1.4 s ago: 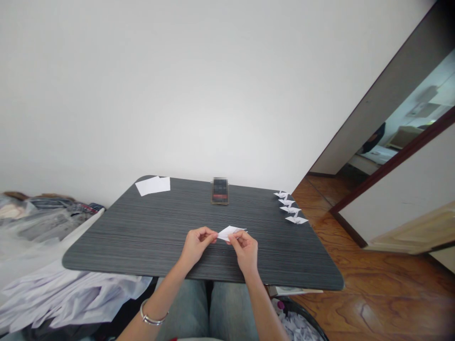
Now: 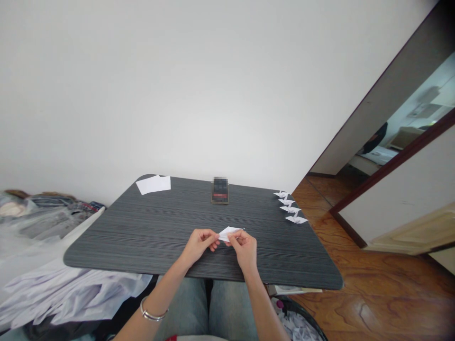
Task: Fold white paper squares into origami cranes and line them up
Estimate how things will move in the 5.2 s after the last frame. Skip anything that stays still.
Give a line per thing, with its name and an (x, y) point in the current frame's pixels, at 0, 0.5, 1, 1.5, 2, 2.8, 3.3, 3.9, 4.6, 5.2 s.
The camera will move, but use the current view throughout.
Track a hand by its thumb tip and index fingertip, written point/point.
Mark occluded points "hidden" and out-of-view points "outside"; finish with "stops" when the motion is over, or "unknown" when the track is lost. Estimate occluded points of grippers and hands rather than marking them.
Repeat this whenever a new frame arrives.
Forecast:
left hand: (221, 236)/(220, 243) (217, 231)/(220, 242) (221, 236)/(219, 244) (223, 237)/(220, 247) (222, 238)/(222, 237) (222, 237)/(222, 238) (223, 239)/(221, 239) (221, 236)/(215, 230) (218, 232)/(220, 244) (221, 237)/(220, 243)
right hand: (228, 235)/(229, 239) (229, 234)/(230, 239) (228, 235)/(230, 240) (225, 236)/(228, 241) (222, 237)/(224, 241) (226, 235)/(226, 238) (225, 236)/(226, 240) (235, 230)/(237, 225) (226, 235)/(225, 241) (231, 232)/(229, 240)

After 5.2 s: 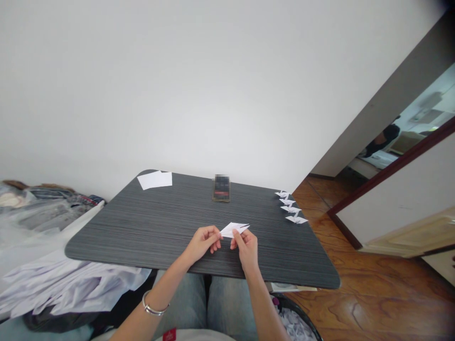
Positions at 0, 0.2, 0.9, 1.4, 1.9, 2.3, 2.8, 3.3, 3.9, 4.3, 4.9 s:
partly folded white origami paper: (233, 229) (234, 229) (229, 231) (234, 232) (237, 233) (239, 231) (230, 235) (230, 235) (234, 240) (237, 245) (238, 247)
left hand: (224, 234)/(223, 240) (223, 233)/(222, 239) (226, 237)/(220, 243) (227, 239)/(226, 247) (226, 239)/(226, 244) (223, 234)/(226, 241) (228, 240)/(223, 246) (226, 239)/(220, 247) (227, 245)/(223, 238) stops
right hand: (234, 230)/(232, 237) (235, 230)/(233, 237) (230, 233)/(228, 239) (236, 232)/(232, 236) (239, 232)/(235, 238) (241, 231)/(236, 236) (226, 238)/(223, 243) (230, 236)/(223, 249) (237, 234)/(236, 246) (241, 238)/(235, 251) (241, 243)/(236, 252)

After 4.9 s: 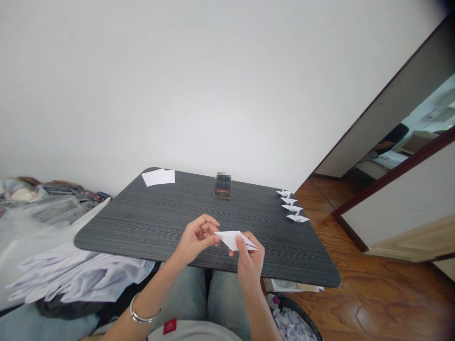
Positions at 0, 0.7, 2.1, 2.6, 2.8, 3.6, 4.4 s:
partly folded white origami paper: (235, 240) (235, 240) (233, 239) (233, 238) (234, 238) (225, 236) (217, 252)
left hand: (221, 238)/(217, 228) (222, 233)/(224, 242) (217, 231)/(217, 237) (218, 231)/(219, 238) (218, 231)/(218, 238) (218, 229)/(216, 236) (226, 240)/(220, 250)
right hand: (238, 236)/(233, 245) (239, 237)/(234, 246) (236, 234)/(232, 244) (237, 234)/(232, 244) (237, 233)/(232, 244) (227, 238)/(223, 241) (231, 234)/(227, 237)

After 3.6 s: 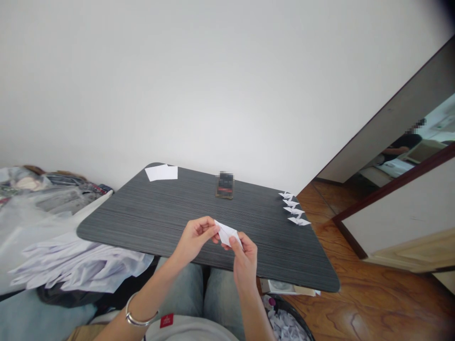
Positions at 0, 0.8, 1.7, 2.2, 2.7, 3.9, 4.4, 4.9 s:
partly folded white origami paper: (228, 235) (220, 250) (222, 256) (222, 248) stops
left hand: (222, 228)/(219, 234) (230, 239)/(223, 249) (237, 249)/(231, 258) (234, 243)/(230, 256) (233, 244)/(229, 257) (234, 242)/(229, 256) (234, 243)/(226, 255) (232, 244)/(225, 255)
right hand: (230, 237)/(226, 239) (234, 233)/(230, 236) (238, 235)/(235, 242) (234, 238)/(233, 248) stops

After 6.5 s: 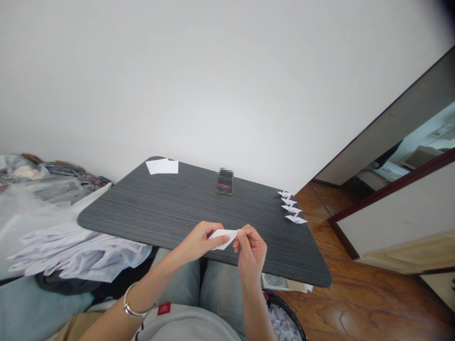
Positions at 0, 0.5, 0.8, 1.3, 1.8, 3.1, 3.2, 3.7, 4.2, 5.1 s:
partly folded white origami paper: (223, 238) (222, 236) (222, 235) (224, 227) stops
left hand: (231, 238)/(221, 247) (229, 235)/(220, 244) (228, 234)/(220, 243) (223, 234)/(222, 226) (222, 229)/(224, 223) (220, 225)/(217, 227) (221, 225)/(217, 227) (221, 226)/(219, 228) stops
right hand: (239, 230)/(237, 241) (237, 228)/(235, 237) (237, 230)/(232, 238) (242, 229)/(238, 237) (236, 231)/(234, 227) (236, 233)/(233, 227) (232, 235)/(232, 229) (232, 232)/(232, 230) (237, 230)/(234, 229) (230, 231)/(228, 231)

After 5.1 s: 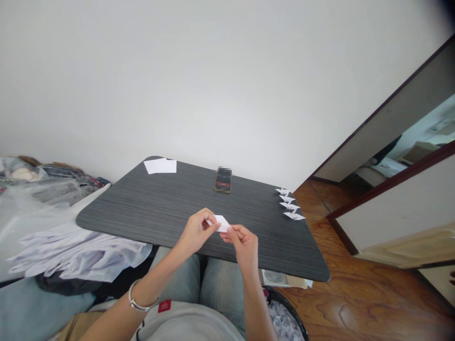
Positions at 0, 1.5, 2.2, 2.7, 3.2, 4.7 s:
partly folded white origami paper: (220, 224) (224, 220) (222, 224) (221, 227) (221, 225) (226, 214)
left hand: (219, 223)/(217, 228) (213, 223)/(212, 209) (221, 231)/(222, 232) (220, 236)/(220, 237) (219, 231)/(218, 232) (225, 220)/(223, 223)
right hand: (228, 228)/(226, 228) (233, 231)/(233, 229) (227, 235)/(228, 233) (224, 237)/(224, 237) (227, 233)/(226, 233) (232, 221)/(232, 223)

